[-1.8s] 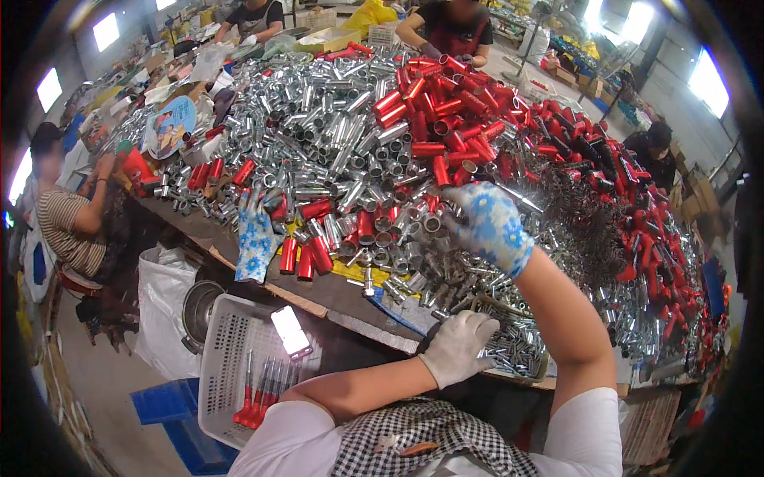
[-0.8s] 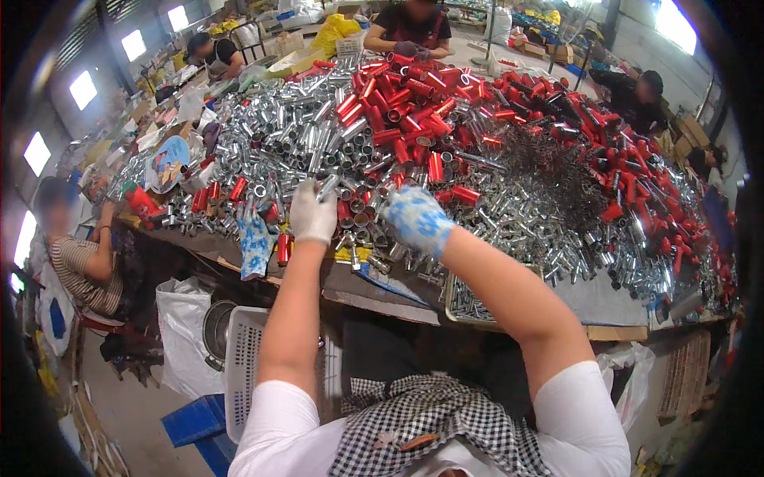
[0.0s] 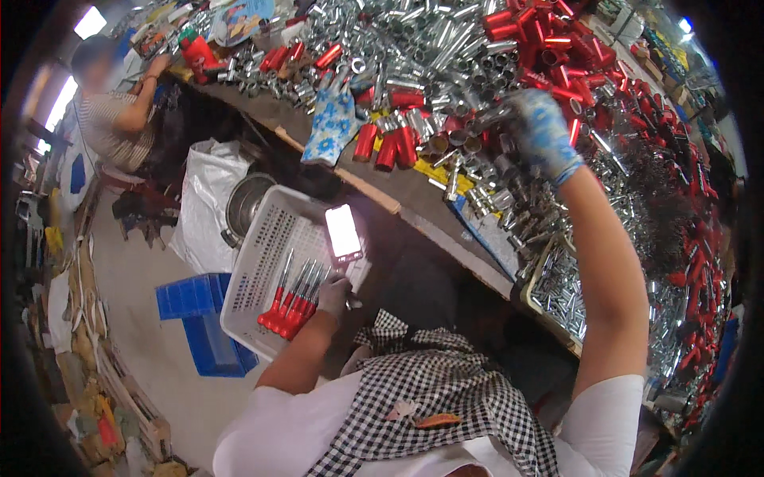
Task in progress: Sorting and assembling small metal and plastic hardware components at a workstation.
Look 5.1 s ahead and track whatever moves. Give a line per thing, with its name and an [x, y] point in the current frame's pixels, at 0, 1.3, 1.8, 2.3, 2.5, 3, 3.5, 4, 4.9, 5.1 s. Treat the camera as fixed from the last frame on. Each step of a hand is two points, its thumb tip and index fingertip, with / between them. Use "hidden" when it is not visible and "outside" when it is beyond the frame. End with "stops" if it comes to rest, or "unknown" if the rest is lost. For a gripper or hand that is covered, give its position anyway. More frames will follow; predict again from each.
chrome metal barrel: [489, 119] [523, 336] [514, 330] [638, 370] [610, 332] [584, 348] [510, 360] [599, 333] [569, 308] [556, 317]
slim silver tube: [351, 299] [390, 284] [509, 311] [532, 317] [540, 319] [558, 323] [485, 350] hidden hidden hidden
left hand: [351, 286]/[350, 279] [389, 286]/[388, 270] [501, 320]/[512, 306] [553, 358]/[556, 339] [551, 293]/[555, 272] [524, 322]/[542, 298] [485, 370]/[495, 349] [359, 259]/[338, 241] [398, 141]/[376, 116] [485, 74]/[461, 51]
right hand: [517, 117]/[509, 101] [529, 322]/[513, 324] [511, 350]/[520, 313] [622, 361]/[635, 349] [610, 330]/[609, 319] [584, 364]/[593, 340] [504, 378]/[511, 340] [585, 342]/[595, 328] [562, 330]/[574, 313] [550, 338]/[567, 319]

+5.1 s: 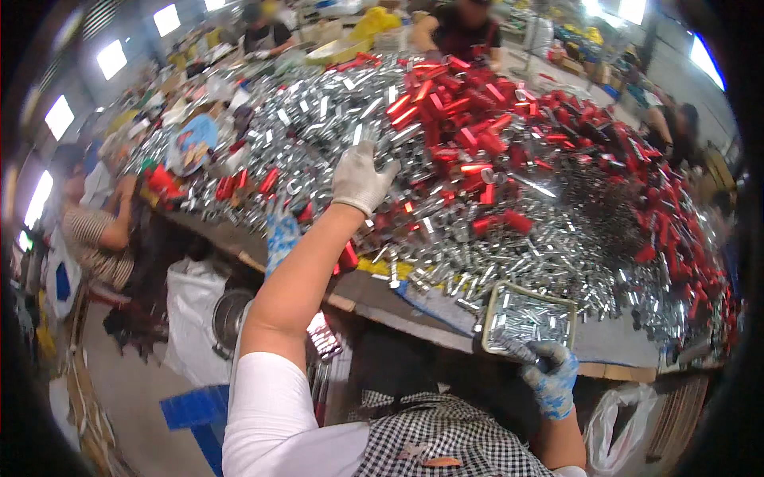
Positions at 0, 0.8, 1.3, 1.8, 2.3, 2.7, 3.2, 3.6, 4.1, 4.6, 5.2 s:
chrome metal barrel: [522, 352] [555, 344] [535, 376] [499, 403] [539, 380] [532, 390] [514, 388] [504, 393] [498, 395] [501, 396] [492, 398]
long chrome tube: hidden hidden [482, 371] [472, 399] [524, 368] [514, 377] hidden hidden hidden hidden [471, 392]
left hand: [397, 167]/[373, 151] [508, 145]/[509, 138] [449, 366]/[462, 355] [471, 394]/[474, 391] [533, 335]/[527, 332] [535, 327]/[532, 325] [498, 379]/[502, 371] [484, 397]/[483, 389] [475, 398]/[468, 393] [479, 396]/[472, 394] [472, 390]/[470, 381]
right hand: [522, 370]/[534, 349] [551, 366]/[560, 346] [542, 390]/[546, 372] [505, 423]/[512, 390] [535, 399]/[538, 382] [531, 412]/[535, 394] [511, 405]/[515, 385] [497, 406]/[503, 387] [489, 405]/[496, 388] [493, 409]/[498, 392] [484, 414]/[487, 395]

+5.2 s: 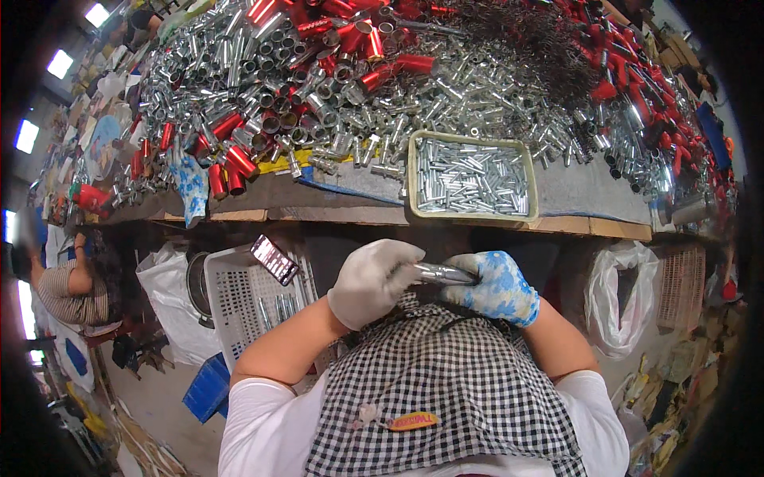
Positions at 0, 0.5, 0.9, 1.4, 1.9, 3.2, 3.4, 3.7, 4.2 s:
chrome metal barrel: [449, 275] [445, 284] [445, 290] [437, 290] [430, 282] [419, 295] [412, 292] [440, 258] [458, 233]
long chrome tube: [420, 273] [416, 282] hidden hidden hidden [394, 300] [387, 296] [407, 245] [431, 206]
left hand: [417, 270]/[411, 259] [402, 247]/[404, 251] [414, 258]/[414, 261] [407, 259]/[406, 262] [404, 278]/[404, 274] [397, 310]/[397, 288] [390, 307]/[389, 282] [328, 279]/[298, 257] [315, 276]/[289, 264]
right hand: [446, 298]/[445, 274] [450, 302]/[452, 255] [444, 311]/[443, 261] [437, 308]/[436, 259] [429, 299]/[433, 267] [442, 310]/[424, 281] [436, 303]/[416, 280] [460, 285]/[452, 254] [473, 252]/[467, 231]

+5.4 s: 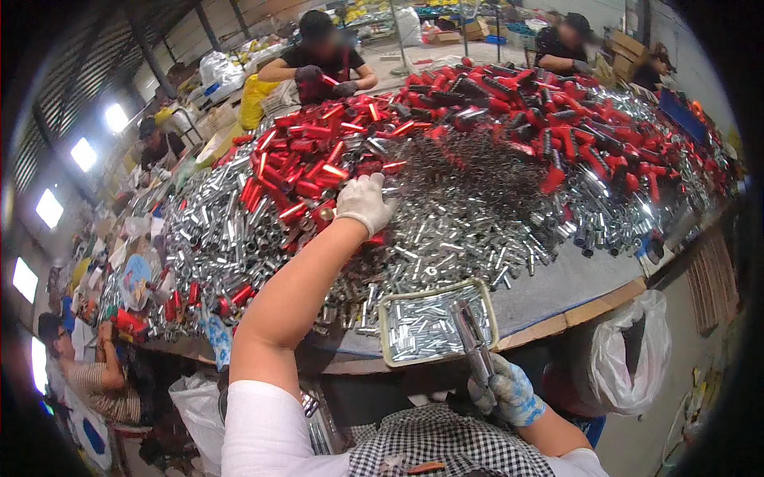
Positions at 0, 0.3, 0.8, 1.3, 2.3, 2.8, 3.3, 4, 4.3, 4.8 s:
chrome metal barrel: [479, 361] [495, 353] [487, 350] [469, 365] [434, 381] [457, 357] [415, 365] [406, 391] [400, 410] hidden
long chrome tube: [466, 324] [482, 320] [472, 312] [451, 330] [413, 352] [434, 326] [391, 339] hidden hidden hidden
red metal sleeve: hidden hidden hidden [360, 279] [358, 432] [332, 378] [302, 300] [371, 361] [370, 357] [382, 387]
left hand: [390, 199]/[377, 183] [390, 203]/[391, 190] [333, 182]/[333, 169] [372, 290]/[356, 254] [364, 433]/[356, 423] [287, 234]/[283, 226] [301, 287]/[314, 283] [381, 381]/[408, 364] [388, 381]/[400, 374] [391, 409]/[377, 399]
right hand: [503, 379]/[468, 364] [519, 368]/[482, 357] [510, 360]/[474, 350] [492, 381]/[457, 363] [444, 398]/[434, 379] [458, 374]/[445, 352] [429, 380]/[415, 361] [414, 401]/[399, 381] [418, 409]/[406, 389] [445, 326]/[439, 305]

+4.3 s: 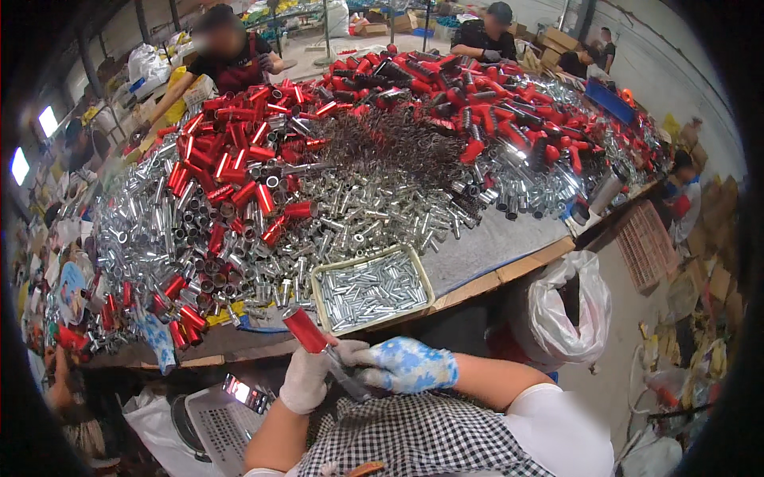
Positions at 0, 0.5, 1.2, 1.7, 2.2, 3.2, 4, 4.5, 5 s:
red metal sleeve: [306, 330] [324, 363] [310, 318] [308, 320] [283, 323] [329, 331] [347, 348] [381, 363] [383, 346]
dark coil spring: hidden hidden hidden hidden hidden [465, 207] [476, 201] [413, 356] hidden
left hand: [329, 351]/[339, 344] [339, 384]/[323, 378] [327, 334]/[321, 330] [327, 336]/[317, 331] [305, 334]/[298, 333] [349, 346]/[336, 345] [364, 363]/[345, 350] [385, 373]/[371, 360] [390, 357]/[378, 343]
right hand: [366, 378]/[349, 360] [375, 288]/[366, 270] [318, 290]/[310, 269] [335, 329]/[326, 303] [406, 309]/[403, 292] [465, 220]/[471, 206] [479, 214]/[478, 201] [412, 353]/[392, 342] [419, 349]/[406, 332]

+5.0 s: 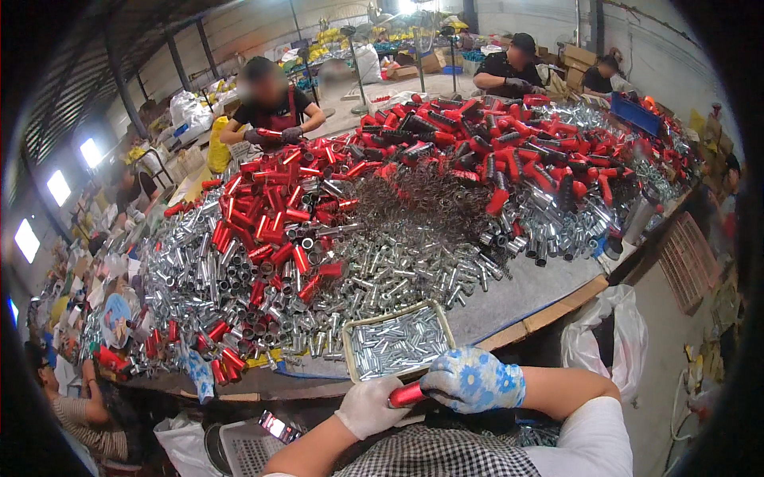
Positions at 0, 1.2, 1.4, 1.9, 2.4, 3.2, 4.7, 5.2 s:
red metal sleeve: [407, 395] [386, 371] [396, 375] [375, 395] [373, 403] [385, 436] [385, 401] [392, 409]
dark coil spring: hidden [401, 356] [420, 357] [401, 387] [399, 395] hidden hidden hidden
red plastic pistol-grip handle: hidden [530, 184] [546, 205] [443, 373] [440, 377] [428, 398] [436, 411] [425, 400]
left hand: [412, 405]/[403, 391] [403, 381]/[387, 374] [408, 385]/[393, 374] [362, 403]/[351, 399] [356, 411]/[346, 406] [379, 462]/[372, 454] [366, 405]/[359, 403] [384, 422]/[376, 418]
right hand: [435, 399]/[424, 383] [530, 171]/[527, 174] [553, 198]/[542, 197] [452, 397]/[432, 365] [448, 395]/[423, 369] [432, 423]/[404, 433] [429, 415]/[413, 403] [435, 413]/[414, 403]

